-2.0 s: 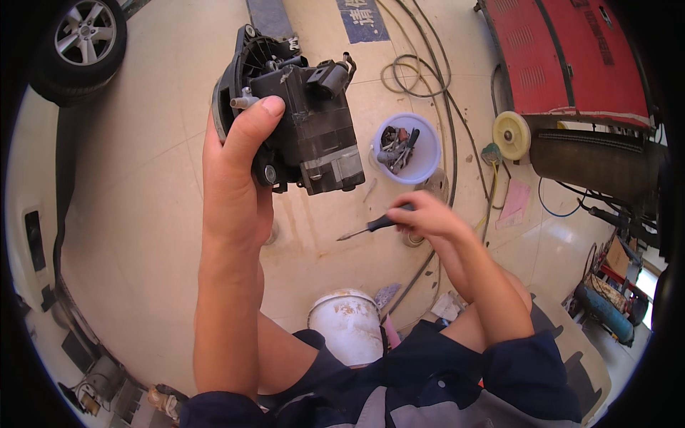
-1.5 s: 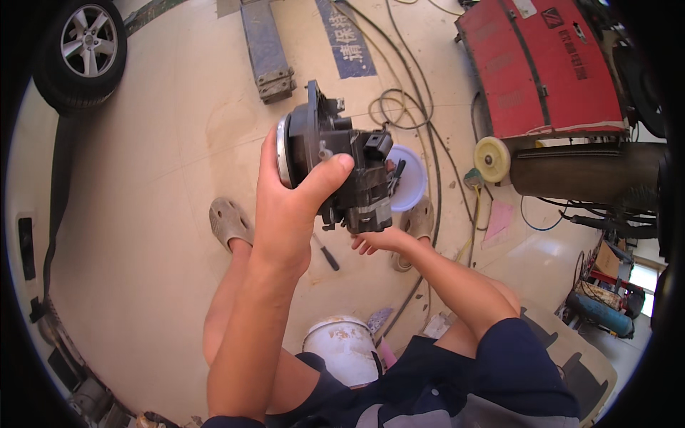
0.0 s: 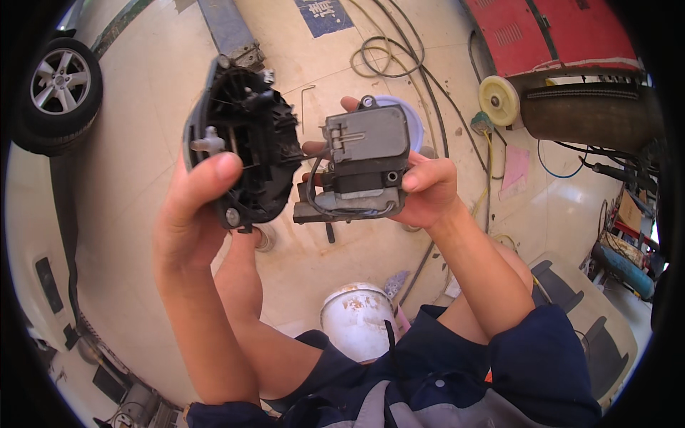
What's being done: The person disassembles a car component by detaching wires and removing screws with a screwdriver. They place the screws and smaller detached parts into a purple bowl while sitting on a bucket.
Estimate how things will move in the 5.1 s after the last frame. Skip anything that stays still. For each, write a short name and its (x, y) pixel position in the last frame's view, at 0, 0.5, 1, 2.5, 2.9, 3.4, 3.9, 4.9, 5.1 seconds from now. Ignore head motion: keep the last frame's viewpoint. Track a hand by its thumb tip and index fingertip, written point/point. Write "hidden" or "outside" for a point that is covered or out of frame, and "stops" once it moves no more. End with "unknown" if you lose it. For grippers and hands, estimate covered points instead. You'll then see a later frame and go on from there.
round black housing with chrome VW emblem: (244, 144) (285, 208) (297, 216) (300, 242) stops
black motor module with flap and wires: (364, 163) (397, 124) (386, 138) (297, 183) (240, 188) (204, 191) (193, 181) (359, 92) (333, 103)
small metal screw: hidden hidden hidden hidden (307, 195) (323, 168) (322, 165) hidden hidden
left hand: (233, 155)/(247, 105) (268, 215)/(271, 207) (284, 224)/(280, 212) (338, 209)/(269, 153) (252, 193)/(232, 153) (180, 193)/(196, 167) (172, 185)/(185, 154) (307, 146)/(282, 60) (371, 177)/(302, 71)
right hand: (407, 187)/(335, 118) (443, 135)/(370, 92) (424, 145)/(359, 118) (343, 179)/(296, 167) (324, 187)/(271, 167) (331, 173)/(326, 170) (334, 169)/(332, 167) (415, 74)/(341, 56) (387, 79)/(324, 68)

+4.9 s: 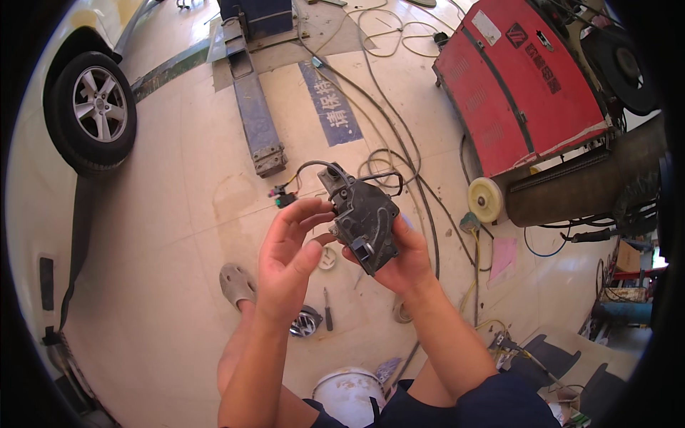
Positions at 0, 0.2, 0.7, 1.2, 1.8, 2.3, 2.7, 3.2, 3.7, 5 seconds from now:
black motor module with flap and wires: (364, 220) (347, 228) (361, 248) (348, 263) (346, 259) (357, 246) (361, 245) (346, 262) (348, 259) (348, 249)
left hand: (333, 259)/(318, 197) (368, 277)/(330, 207) (347, 271)/(338, 239) (333, 252)/(334, 241) (336, 244)/(332, 229) (354, 267)/(345, 225) (350, 262)/(346, 222) (297, 228)/(301, 208) (321, 253)/(329, 240) (335, 255)/(327, 242)
right hand: (399, 212)/(353, 191) (382, 214)/(341, 197) (377, 216)/(337, 216) (369, 220)/(324, 241) (373, 219)/(323, 234) (384, 214)/(340, 227) (383, 214)/(340, 228) (374, 224)/(323, 242) (373, 225)/(322, 239) (373, 218)/(325, 230)

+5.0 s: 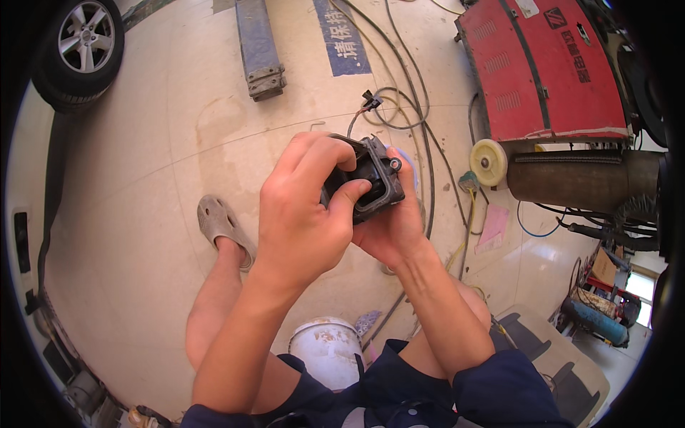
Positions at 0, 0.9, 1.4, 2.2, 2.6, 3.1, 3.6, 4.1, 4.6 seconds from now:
black motor module with flap and wires: (366, 180) (379, 149) (375, 152) (389, 152) (387, 155) (400, 161) (380, 167) (389, 174) (393, 176)
left hand: (351, 185)/(345, 166) (314, 167)/(322, 148) (318, 180)/(305, 128) (327, 185)/(289, 122) (332, 185)/(307, 127) (342, 195)/(342, 175) (357, 228)/(335, 240) (347, 221)/(326, 256) (339, 219)/(331, 251)
right hand: (399, 147)/(336, 154) (345, 203)/(438, 128) (340, 203)/(432, 151) (345, 199)/(443, 162) (366, 199)/(425, 158) (384, 206)/(434, 165) (379, 211)/(404, 173) (378, 218)/(427, 183) (391, 226)/(408, 206)

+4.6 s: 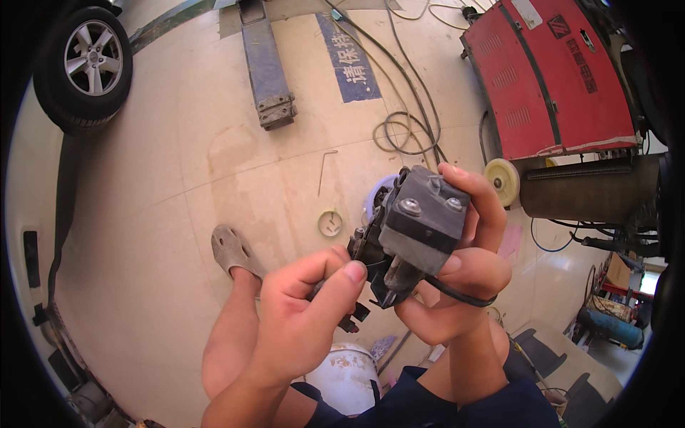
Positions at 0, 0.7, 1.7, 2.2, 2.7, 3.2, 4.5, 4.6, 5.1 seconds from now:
black motor module with flap and wires: (412, 230) (409, 235) (384, 238) (384, 245) (371, 237) (352, 206) (341, 230) (295, 219) (226, 227)
left hand: (358, 273)/(351, 303) (337, 265)/(351, 258) (333, 230)/(349, 254) (318, 225)/(311, 208) (367, 285)/(353, 196) (330, 260)/(313, 184) (275, 214)/(334, 201) (251, 220)/(287, 194) (195, 247)/(227, 214)
right hand: (409, 276)/(428, 269) (397, 281)/(417, 288) (376, 252)/(373, 185) (397, 207)/(364, 200) (390, 196)/(352, 204) (417, 196)/(393, 177) (405, 264)/(407, 169) (380, 260)/(378, 227) (325, 286)/(331, 286)

